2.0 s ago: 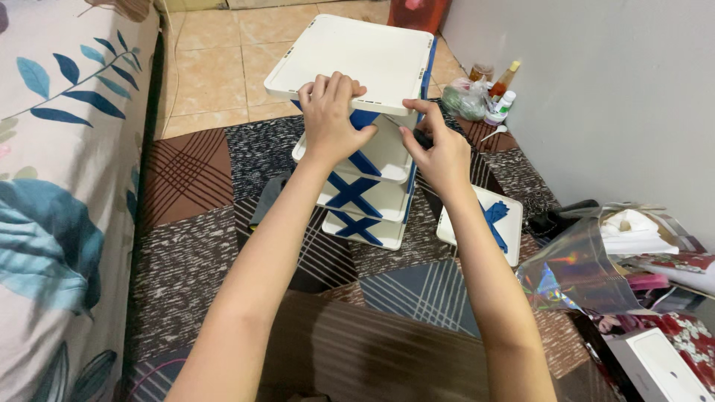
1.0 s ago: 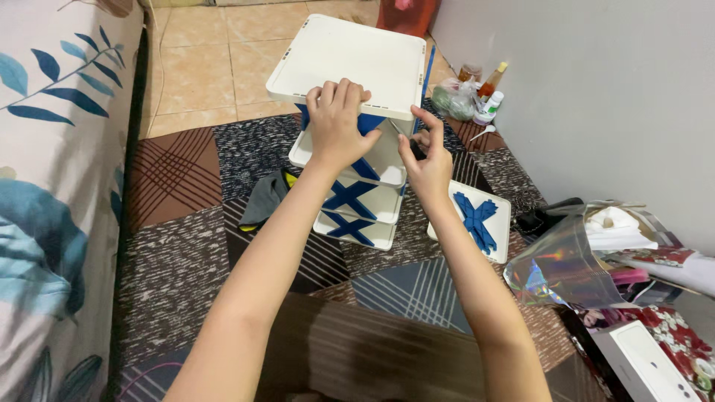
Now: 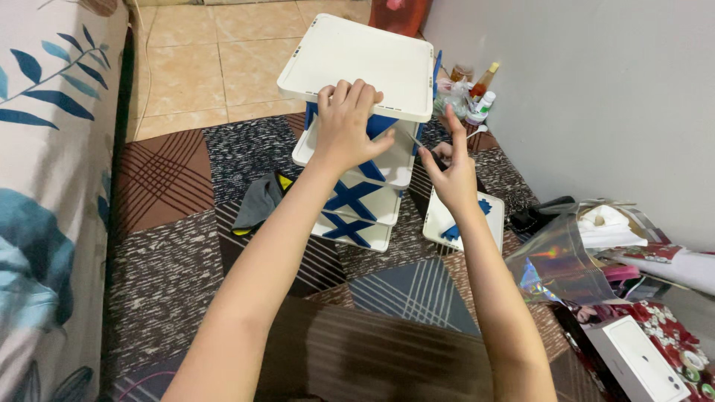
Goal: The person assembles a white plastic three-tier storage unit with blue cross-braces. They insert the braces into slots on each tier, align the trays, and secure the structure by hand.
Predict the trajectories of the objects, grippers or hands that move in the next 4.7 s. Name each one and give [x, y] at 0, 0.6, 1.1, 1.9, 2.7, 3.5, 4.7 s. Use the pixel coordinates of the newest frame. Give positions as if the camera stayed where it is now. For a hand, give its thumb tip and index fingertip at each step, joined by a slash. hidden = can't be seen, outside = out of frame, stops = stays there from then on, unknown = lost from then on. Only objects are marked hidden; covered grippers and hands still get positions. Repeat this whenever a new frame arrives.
white tiered rack with blue cross-braces: [357, 138] [367, 143] [370, 143] [370, 146] [367, 142] [363, 140] [362, 138]
black-handled metal tool: [429, 153] [419, 168] [422, 169] [445, 170] [448, 156] [436, 157] [447, 148]
left hand: [391, 134]/[377, 101] [420, 144]/[399, 113] [425, 144]/[399, 116] [391, 148]/[360, 106] [403, 146]/[380, 122] [395, 146]/[373, 127] [379, 148]/[378, 129]
right hand: [425, 154]/[452, 115] [400, 166]/[422, 160] [404, 168]/[425, 163] [439, 171]/[452, 162] [435, 150]/[435, 120] [424, 154]/[429, 129] [434, 144]/[431, 127]

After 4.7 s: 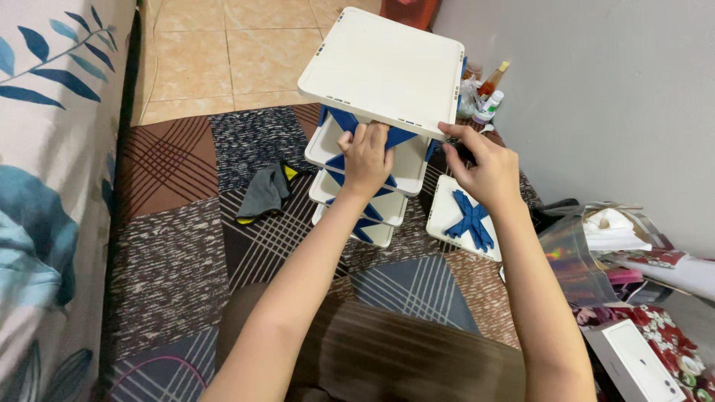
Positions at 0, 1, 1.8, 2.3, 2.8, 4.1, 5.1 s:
black-handled metal tool: [460, 150] [458, 146] [451, 149] [444, 151] [439, 152] [456, 144] [455, 148]
right hand: [447, 145]/[445, 127] [445, 142]/[447, 126] [441, 145]/[445, 119] [436, 146]/[448, 119] [432, 146]/[451, 118] [446, 141]/[436, 118] [444, 147]/[435, 122]

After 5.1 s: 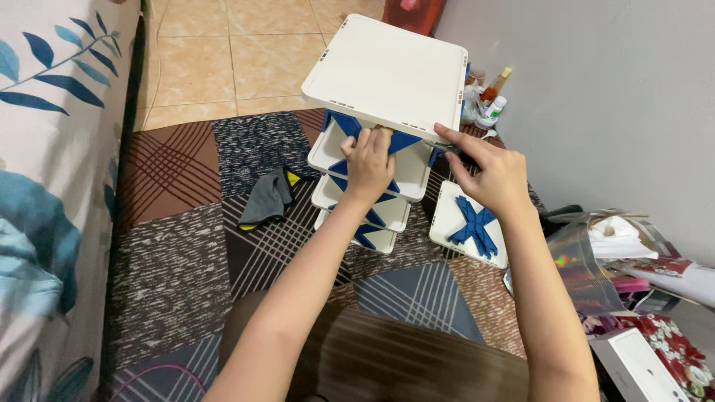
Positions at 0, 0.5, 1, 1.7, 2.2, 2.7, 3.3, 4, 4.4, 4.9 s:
white tiered rack with blue cross-braces: [373, 138] [373, 137] [376, 138] [373, 137] [383, 137] [412, 121] [408, 119] [402, 121] stops
black-handled metal tool: [459, 155] [458, 150] [467, 143] [454, 131] [475, 141] [494, 125] [491, 129] [474, 129] [468, 131] [478, 129]
left hand: [388, 151]/[391, 137] [388, 152]/[393, 136] [390, 152]/[395, 136] [390, 146]/[395, 129] [401, 160]/[361, 126] [428, 142]/[410, 114] [410, 103]/[395, 120] [402, 106]/[393, 119] [400, 106]/[392, 122] [401, 104]/[393, 109]
right hand: [448, 154]/[439, 129] [444, 146]/[441, 128] [451, 148]/[443, 130] [447, 136]/[442, 119] [458, 141]/[457, 120] [479, 122]/[482, 103] [477, 135]/[472, 105] [466, 130]/[464, 109] [462, 132]/[464, 111] [470, 130]/[469, 113]

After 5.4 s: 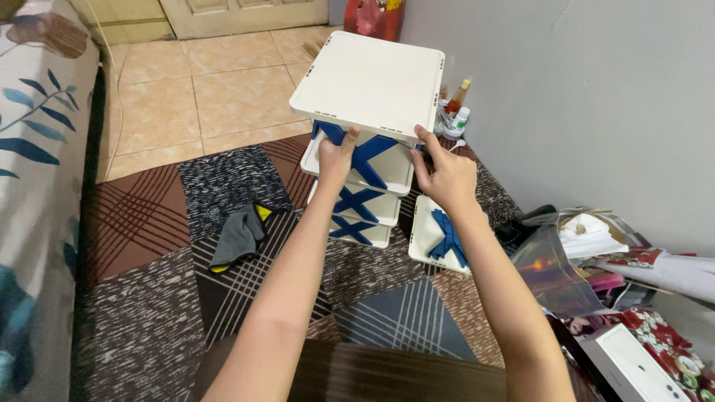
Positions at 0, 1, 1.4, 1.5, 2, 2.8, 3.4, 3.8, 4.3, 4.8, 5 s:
white tiered rack with blue cross-braces: [361, 145] [359, 144] [361, 144] [361, 144] [365, 144] [369, 149] [353, 160] [385, 190] [392, 190] [367, 171] [370, 172]
black-handled metal tool: [422, 153] [420, 155] [423, 154] [422, 153] [422, 158] [441, 154] [472, 133] [453, 145] [428, 161] [403, 177] [407, 187]
left hand: [357, 128]/[354, 134] [353, 126]/[351, 139] [353, 126]/[350, 138] [353, 126]/[351, 140] [356, 124]/[354, 143] [360, 133]/[356, 151] [280, 126]/[300, 139] [306, 171]/[303, 153] [346, 209]/[322, 190] [325, 165]/[301, 157] [383, 200]/[351, 177]
right hand: [413, 150]/[417, 129] [410, 151]/[418, 127] [411, 149]/[419, 129] [410, 147]/[419, 125] [413, 151]/[430, 128] [433, 148]/[448, 115] [462, 126]/[462, 122] [452, 157]/[449, 151] [432, 175]/[429, 187] [395, 176]/[396, 170] [400, 185]/[404, 178]

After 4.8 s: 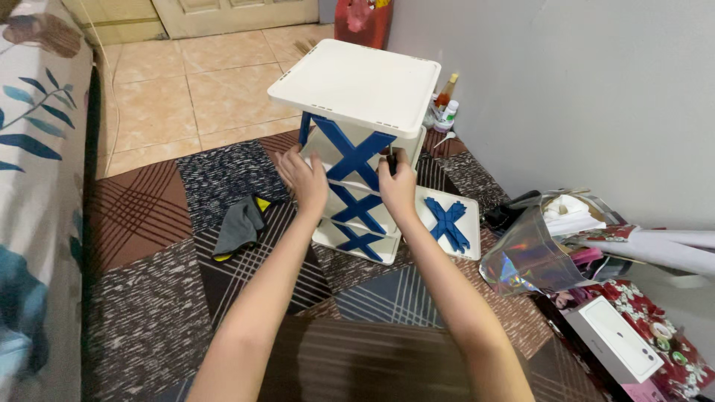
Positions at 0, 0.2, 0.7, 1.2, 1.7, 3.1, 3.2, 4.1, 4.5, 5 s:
black-handled metal tool: [391, 160] [396, 169] [434, 173] [404, 161] [394, 159] [434, 134] [444, 147] [441, 156] [442, 156] [439, 138]
left hand: [319, 151]/[296, 144] [373, 181]/[343, 161] [369, 154]/[350, 130] [356, 166]/[335, 141] [356, 167]/[335, 142] [350, 173]/[329, 151] [342, 172]/[321, 146] [335, 156]/[277, 105] [414, 146]/[406, 98] [401, 131]/[383, 98]
right hand: [384, 159]/[385, 153] [389, 168]/[393, 161] [431, 177]/[436, 164] [396, 161]/[393, 121] [389, 157]/[385, 133] [428, 131]/[444, 108] [430, 138]/[441, 119] [441, 161]/[456, 143] [441, 163]/[443, 146] [436, 143]/[438, 128]

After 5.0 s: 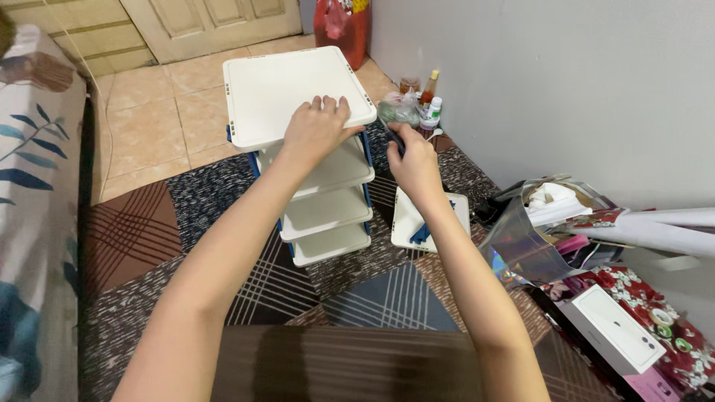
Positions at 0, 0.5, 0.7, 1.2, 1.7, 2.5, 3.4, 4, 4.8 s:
white tiered rack with blue cross-braces: [311, 156] [310, 156] [312, 156] [285, 148] [264, 150] [272, 152] [285, 152] stops
black-handled metal tool: [394, 136] [388, 131] [387, 134] [364, 131] [314, 121] [325, 112] [349, 112] [348, 118] [368, 135]
left hand: [360, 132]/[338, 100] [357, 134]/[335, 102] [363, 138]/[344, 106] [304, 111]/[293, 81] [276, 110]/[262, 82] [295, 105]/[281, 78] [323, 118]/[304, 89] [330, 114]/[307, 87] [322, 115]/[306, 86]
right hand: [392, 141]/[393, 126] [392, 146]/[388, 128] [388, 144]/[385, 129] [369, 144]/[364, 124] [314, 130]/[308, 107] [327, 127]/[328, 106] [352, 117]/[351, 109] [347, 129]/[348, 113] [367, 142]/[368, 126]

